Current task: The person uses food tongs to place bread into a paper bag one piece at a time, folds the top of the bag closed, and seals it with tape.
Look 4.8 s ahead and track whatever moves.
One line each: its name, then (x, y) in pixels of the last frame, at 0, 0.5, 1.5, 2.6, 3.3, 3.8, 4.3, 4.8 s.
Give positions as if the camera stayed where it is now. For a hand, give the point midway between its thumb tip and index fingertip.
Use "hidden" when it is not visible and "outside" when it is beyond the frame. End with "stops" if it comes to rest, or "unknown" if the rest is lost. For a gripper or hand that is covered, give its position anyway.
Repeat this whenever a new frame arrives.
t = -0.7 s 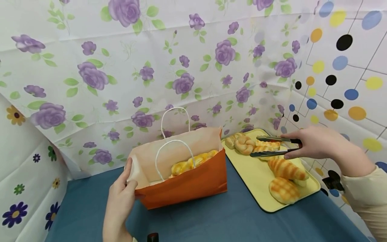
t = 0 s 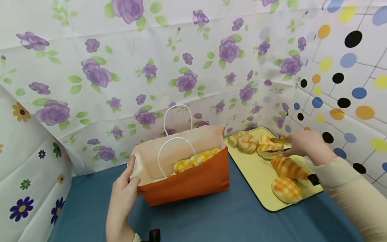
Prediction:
food tongs: (279, 147) (277, 150) (280, 127) (230, 128) (189, 149) (180, 156) stops
small striped bread roll: (267, 151) (266, 150) (260, 122) (201, 129) (169, 160) (163, 167) stops
left hand: (135, 163) (136, 163) (134, 163) (136, 163) (138, 168) (137, 168) (136, 168) (135, 171)
right hand: (279, 148) (277, 151) (278, 131) (229, 128) (189, 148) (182, 154) (179, 156) (181, 157)

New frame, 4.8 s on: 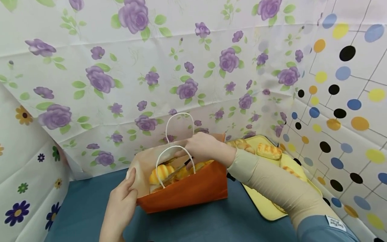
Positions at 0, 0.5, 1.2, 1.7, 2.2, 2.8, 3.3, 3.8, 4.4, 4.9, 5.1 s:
food tongs: (179, 165) (177, 168) (178, 169) (177, 170) (200, 151) (237, 152) (252, 155) (257, 163) (264, 159) (259, 153) (257, 152)
small striped bread roll: (161, 174) (160, 178) (161, 183) stops
right hand: (180, 163) (177, 166) (178, 167) (179, 166) (202, 153) (238, 156) (251, 159) (258, 166) (265, 162) (261, 155) (258, 153)

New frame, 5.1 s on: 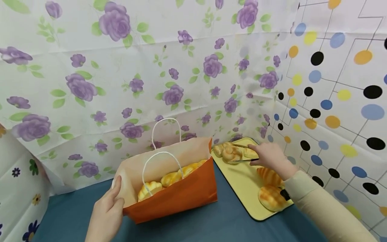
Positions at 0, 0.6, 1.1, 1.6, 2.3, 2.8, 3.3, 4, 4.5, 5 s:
food tongs: (244, 153) (239, 151) (241, 151) (242, 151) (243, 152) (243, 155) (243, 156) (245, 156) (250, 151) (252, 153)
knotted round bun: (232, 154) (231, 153) (234, 153) (235, 155) (235, 157) (237, 161) (237, 162) (234, 162) (235, 153) (234, 151)
right hand: (245, 155) (241, 153) (241, 152) (244, 150) (245, 153) (246, 152) (245, 145) (248, 150) (250, 151) (252, 156)

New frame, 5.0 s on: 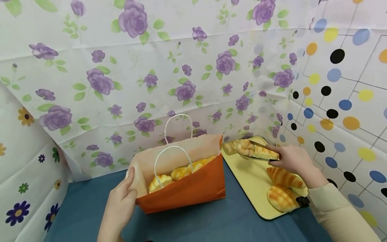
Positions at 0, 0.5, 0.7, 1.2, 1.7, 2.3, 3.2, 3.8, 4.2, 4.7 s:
food tongs: (262, 152) (265, 147) (264, 146) (263, 144) (251, 136) (210, 143) (207, 137) (195, 152) (182, 164) (185, 178)
knotted round bun: (246, 149) (248, 138) (247, 137) (246, 133) (233, 123) (182, 144) (185, 138) (175, 158) (166, 171) (169, 188)
right hand: (262, 155) (266, 151) (265, 150) (264, 149) (252, 142) (212, 143) (210, 137) (199, 150) (187, 159) (194, 174)

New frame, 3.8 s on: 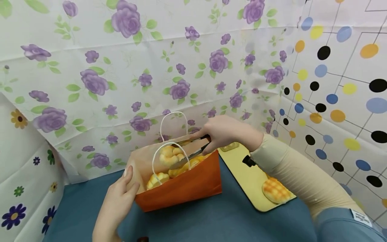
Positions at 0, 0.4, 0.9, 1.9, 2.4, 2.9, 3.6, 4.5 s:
food tongs: (190, 149) (178, 161) (181, 175) (176, 170) (175, 170) (178, 169) (174, 170) (188, 148)
knotted round bun: (171, 155) (163, 168) (165, 184) (161, 183) (162, 184) (167, 182) (162, 184) (162, 184)
right hand: (194, 147) (183, 156) (190, 171) (182, 167) (176, 169) (179, 169) (178, 165) (193, 147)

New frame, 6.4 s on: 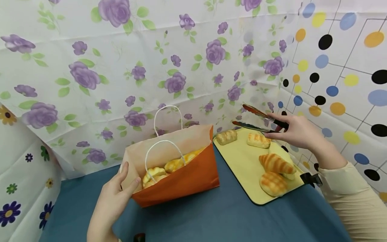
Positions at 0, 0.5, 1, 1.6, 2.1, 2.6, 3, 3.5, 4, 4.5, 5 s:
food tongs: (262, 121) (274, 126) (283, 140) (286, 155) (281, 161) (284, 164) (285, 163) (280, 157) (274, 155) (270, 156) (270, 150)
striped croissant: (276, 164) (276, 164) (276, 164) (276, 164) (276, 164) (275, 162) (275, 162) (270, 154) (263, 150) (257, 150) (257, 143)
right hand: (262, 125) (274, 128) (284, 142) (288, 155) (282, 162) (283, 166) (283, 166) (278, 160) (273, 158) (268, 161) (269, 155)

